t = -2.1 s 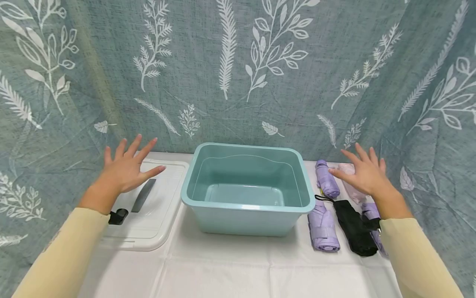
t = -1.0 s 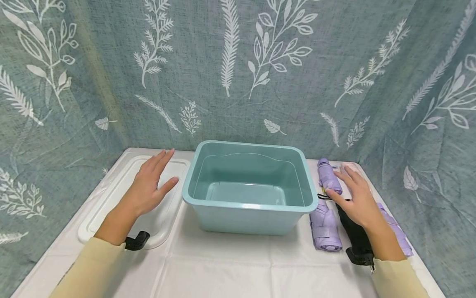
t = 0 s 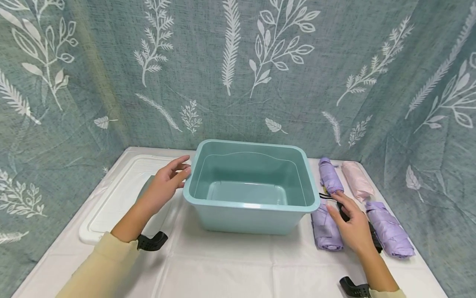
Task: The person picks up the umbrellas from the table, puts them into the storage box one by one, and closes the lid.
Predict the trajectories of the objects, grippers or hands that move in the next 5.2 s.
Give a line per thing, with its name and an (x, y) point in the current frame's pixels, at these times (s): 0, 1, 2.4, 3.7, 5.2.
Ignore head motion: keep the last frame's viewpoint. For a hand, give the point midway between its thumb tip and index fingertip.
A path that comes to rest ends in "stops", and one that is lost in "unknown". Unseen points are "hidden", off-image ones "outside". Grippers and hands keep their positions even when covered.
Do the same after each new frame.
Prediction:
lavender folded umbrella with dark lines: (325, 227) (325, 227) (325, 226) (322, 227) (335, 211)
right hand: (317, 198) (311, 209) (308, 215) (303, 214) (317, 199)

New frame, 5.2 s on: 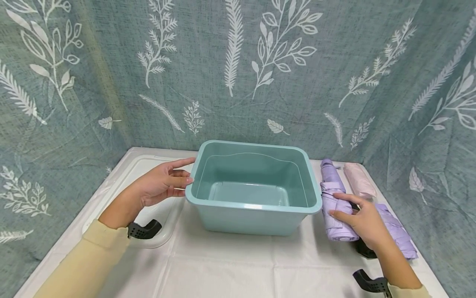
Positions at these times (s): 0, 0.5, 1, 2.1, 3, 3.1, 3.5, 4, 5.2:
lavender folded umbrella with dark lines: (338, 213) (343, 199) (339, 185) (306, 166) (277, 162) (273, 163) (263, 165) (248, 173) (230, 187)
right hand: (319, 201) (323, 187) (320, 173) (286, 156) (260, 154) (257, 154) (245, 158) (230, 166) (214, 184)

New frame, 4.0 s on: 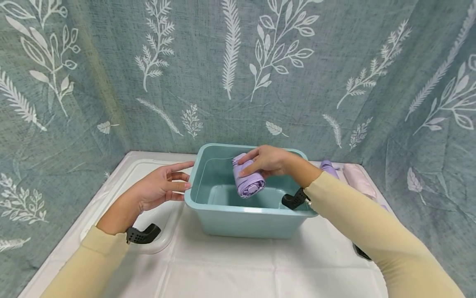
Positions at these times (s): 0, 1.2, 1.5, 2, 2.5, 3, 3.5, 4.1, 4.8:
lavender folded umbrella with dark lines: (248, 175) (229, 190) (227, 192) (227, 194) (223, 195) (220, 196) stops
right hand: (229, 169) (213, 187) (211, 190) (212, 193) (212, 194) (211, 195) (209, 193) (209, 187) (229, 174)

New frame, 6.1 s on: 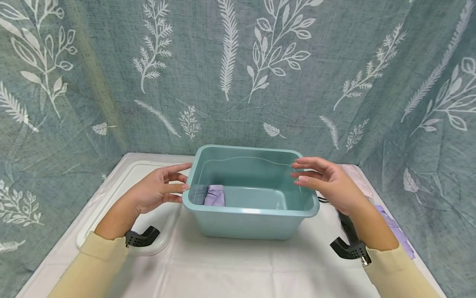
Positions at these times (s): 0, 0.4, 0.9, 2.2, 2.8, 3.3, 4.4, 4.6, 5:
right hand: (286, 171) (313, 181) (331, 193) (341, 206) (338, 218) (337, 222) (333, 220) stops

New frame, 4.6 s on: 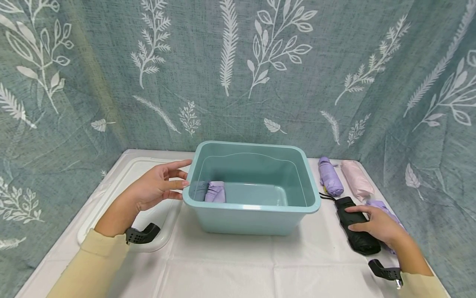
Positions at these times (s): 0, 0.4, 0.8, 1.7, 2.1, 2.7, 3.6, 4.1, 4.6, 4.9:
black folded umbrella: (357, 226) (355, 224) (350, 219) (345, 204) (344, 197) (343, 185) (321, 171) (304, 167) (287, 162) (279, 162)
right hand: (333, 217) (331, 217) (330, 210) (328, 194) (329, 188) (329, 178) (305, 162) (288, 157) (270, 153) (261, 152)

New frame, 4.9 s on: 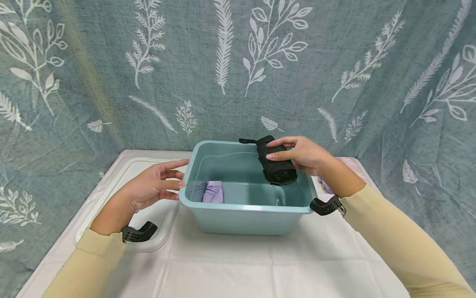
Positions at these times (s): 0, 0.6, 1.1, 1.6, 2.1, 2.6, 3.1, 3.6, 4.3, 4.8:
black folded umbrella: (275, 161) (262, 163) (251, 172) (243, 178) (241, 185) (240, 191) (242, 192) (239, 192) stops
right hand: (258, 151) (243, 155) (231, 164) (225, 172) (222, 179) (222, 185) (224, 191) (226, 195) (225, 196) (220, 193)

